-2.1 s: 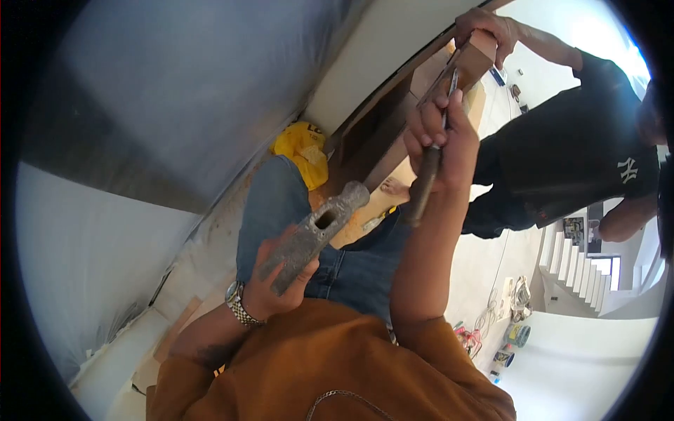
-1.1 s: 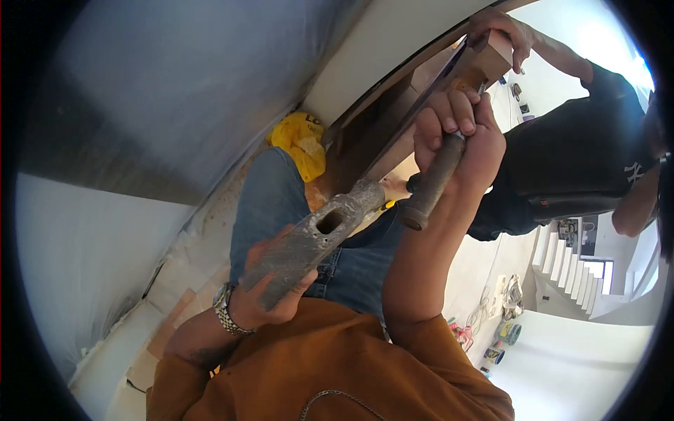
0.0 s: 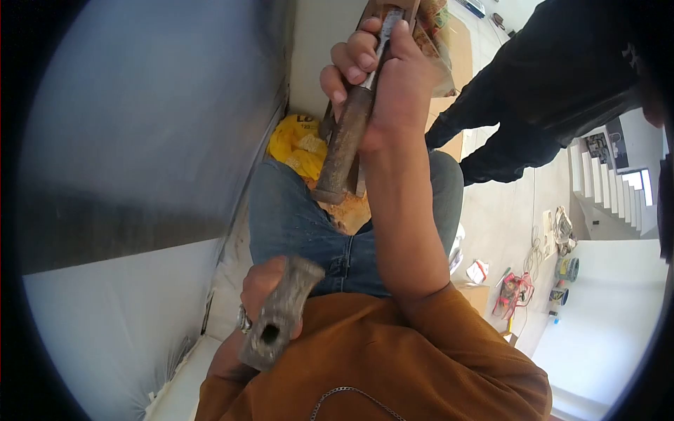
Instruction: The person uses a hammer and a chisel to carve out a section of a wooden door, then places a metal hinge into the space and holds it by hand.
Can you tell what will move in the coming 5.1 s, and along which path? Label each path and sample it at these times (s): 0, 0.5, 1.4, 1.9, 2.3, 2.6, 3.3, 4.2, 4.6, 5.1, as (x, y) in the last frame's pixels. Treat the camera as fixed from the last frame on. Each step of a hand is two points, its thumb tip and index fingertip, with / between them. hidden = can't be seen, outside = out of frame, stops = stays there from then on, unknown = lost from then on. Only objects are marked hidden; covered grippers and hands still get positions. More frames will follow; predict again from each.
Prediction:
claw hammer with green handle: (276, 316) (264, 235) (280, 234) (241, 226) (251, 194) (261, 193) (260, 185) (263, 166) (259, 167) (258, 170)
chisel with brown handle: (360, 100) (359, 108) (370, 103) (369, 95) (368, 92) (365, 90) (366, 90) (371, 82) (368, 84) (366, 81)
left hand: (310, 290)/(307, 266) (286, 260)/(292, 249) (280, 255)/(261, 231) (272, 243)/(264, 226) (284, 212)/(282, 205) (293, 205)/(292, 197) (299, 192)/(289, 186) (301, 171)/(291, 169) (294, 188)/(290, 181) (289, 169)/(287, 167)
right hand: (407, 25)/(372, 26) (408, 33)/(365, 42) (409, 40)/(356, 50) (407, 41)/(358, 52) (407, 41)/(360, 56) (404, 41)/(360, 57) (403, 39)/(359, 65) (390, 51)/(366, 77) (388, 49)/(364, 77) (386, 47)/(361, 75)

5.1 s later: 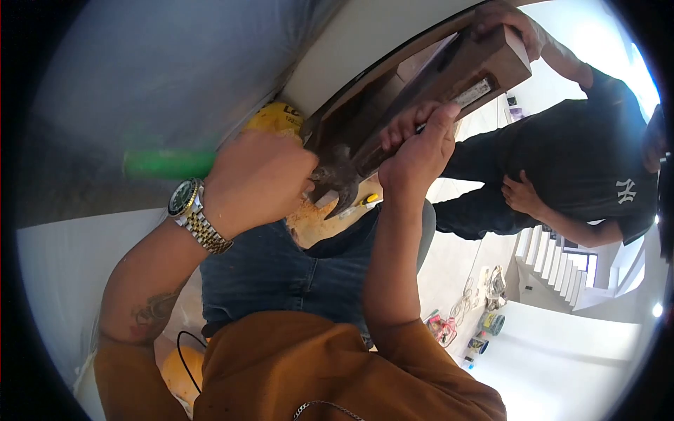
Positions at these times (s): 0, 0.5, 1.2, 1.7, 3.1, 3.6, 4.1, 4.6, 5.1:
claw hammer with green handle: (258, 168) (263, 171) (267, 178) (277, 161) (358, 114) (344, 118) (296, 173) (260, 211) (241, 234)
chisel with brown handle: (421, 126) (425, 131) (422, 123) (430, 104) (480, 71) (477, 71) (459, 90) (442, 113) (440, 142)
left hand: (295, 181)/(292, 177) (310, 183)/(302, 170) (317, 189)/(302, 185) (333, 170)/(322, 159) (409, 120)/(396, 113) (398, 121)/(388, 114) (350, 161)/(341, 155) (312, 202)/(300, 193) (281, 229)/(271, 222)
right hand: (458, 105)/(418, 117) (461, 113)/(408, 117) (455, 101)/(415, 98) (431, 89)/(431, 113) (480, 60)/(482, 88) (477, 60)/(479, 87) (462, 76)/(466, 107) (450, 98)/(445, 127) (464, 106)/(439, 117)

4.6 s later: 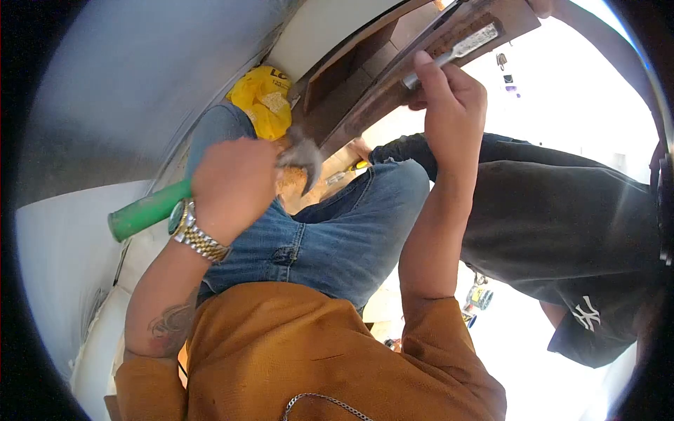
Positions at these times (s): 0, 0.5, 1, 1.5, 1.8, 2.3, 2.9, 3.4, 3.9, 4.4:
claw hammer with green handle: (226, 181) (211, 205) (215, 192) (259, 173) (241, 175) (263, 170) (257, 173) (265, 175) (229, 243) (225, 250)
chisel with brown handle: (416, 77) (407, 107) (404, 78) (405, 77) (405, 80) (397, 76) (390, 78) (378, 84) (364, 127) (375, 113)
left hand: (279, 171)/(267, 161) (250, 198)/(241, 191) (253, 186)/(247, 174) (306, 172)/(299, 161) (284, 172)/(278, 164) (302, 164)/(295, 150) (296, 165)/(294, 144) (313, 166)/(306, 146) (244, 260)/(242, 242) (233, 268)/(232, 248)
right hand: (424, 60)/(421, 92) (434, 67)/(407, 80) (412, 60)/(397, 83) (416, 58)/(400, 81) (412, 63)/(398, 82) (402, 62)/(392, 81) (397, 63)/(388, 84) (386, 67)/(375, 91) (381, 89)/(369, 101) (420, 66)/(381, 75)

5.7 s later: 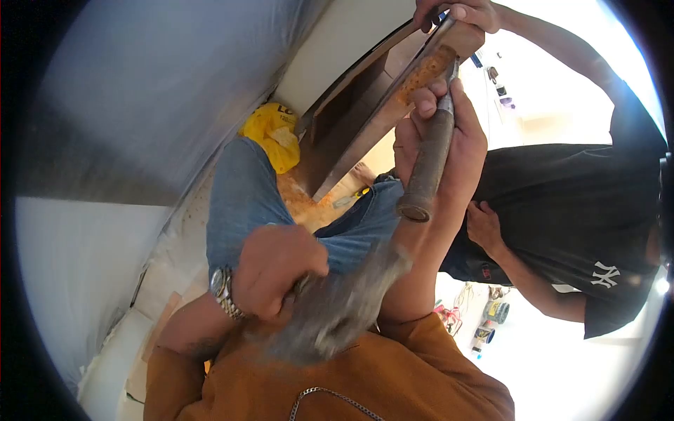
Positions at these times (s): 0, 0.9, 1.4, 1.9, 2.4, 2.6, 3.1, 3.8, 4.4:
claw hammer with green handle: (305, 300) (349, 288) (328, 285) (230, 201) (249, 192) (249, 193) (250, 192) (242, 205) (234, 252)
chisel with brown handle: (437, 137) (478, 140) (420, 143) (387, 239) (378, 228) (373, 225) (368, 226) (373, 143) (372, 142)
left hand: (323, 293)/(326, 272) (360, 304)/(360, 263) (338, 302)/(335, 263) (242, 208)/(233, 208) (258, 200)/(245, 198) (257, 200)/(245, 196) (258, 197)/(246, 194) (247, 212)/(244, 205) (240, 236)/(230, 217)
right hand: (465, 84)/(443, 88) (474, 92)/(479, 109) (452, 92)/(421, 104) (394, 212)/(376, 224) (387, 209)/(370, 220) (385, 204)/(367, 215) (380, 205)/(365, 216) (405, 117)/(377, 121) (412, 115)/(383, 112)

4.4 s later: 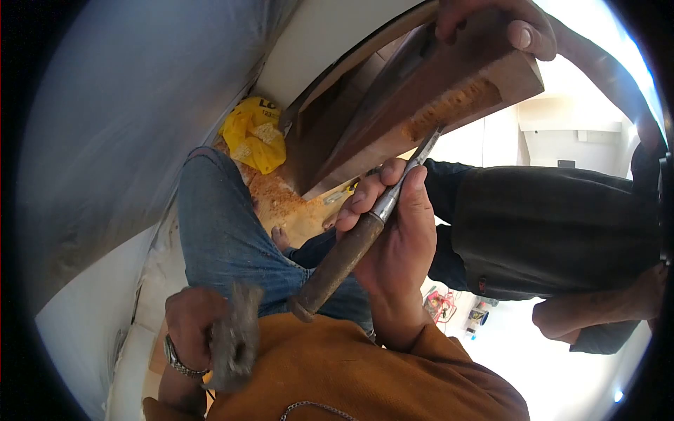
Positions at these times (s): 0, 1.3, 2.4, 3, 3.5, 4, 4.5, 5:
claw hammer with green handle: (226, 337) (240, 313) (240, 312) (232, 336) (299, 378) (344, 398) stops
chisel with brown handle: (374, 219) (386, 233) (385, 216) (358, 199) (451, 218) (499, 218) (515, 219) (536, 225)
left hand: (229, 315)/(214, 300) (245, 322)/(237, 316) (259, 327)/(250, 310) (229, 330)/(227, 309) (302, 379)/(297, 359) (367, 409)/(349, 382) (353, 401)/(346, 381) (371, 409)/(368, 391)
right hand: (428, 174)/(391, 176) (428, 180)/(397, 185) (410, 179)/(379, 196) (408, 155)/(372, 160) (495, 165)/(466, 171) (534, 163)/(514, 170) (546, 160)/(529, 167) (550, 168)/(545, 181)

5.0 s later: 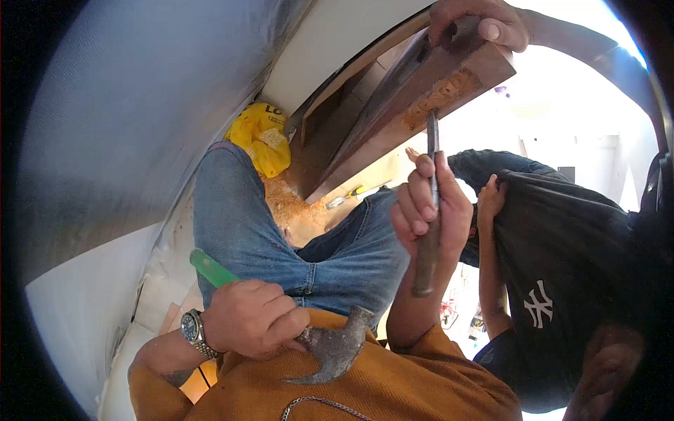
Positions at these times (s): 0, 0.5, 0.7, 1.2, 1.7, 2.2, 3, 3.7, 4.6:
claw hammer with green handle: (279, 321) (283, 323) (279, 329) (258, 343) (239, 285) (226, 213) (237, 207) (251, 184) (238, 197)
chisel with brown handle: (432, 203) (392, 180) (376, 198) (389, 243) (276, 246) (235, 201) (245, 189) (245, 171) (238, 182)
left hand: (302, 340)/(296, 317) (302, 342)/(293, 314) (296, 348)/(281, 317) (280, 339)/(255, 324) (269, 290)/(257, 253) (229, 228)/(222, 215) (252, 227)/(240, 195) (253, 196)/(240, 180) (246, 212)/(236, 185)
right hand: (449, 158)/(430, 166) (420, 144)/(388, 156) (397, 162)/(373, 173) (395, 197)/(376, 217) (299, 216)/(277, 226) (401, 235)/(397, 228) outside outside outside

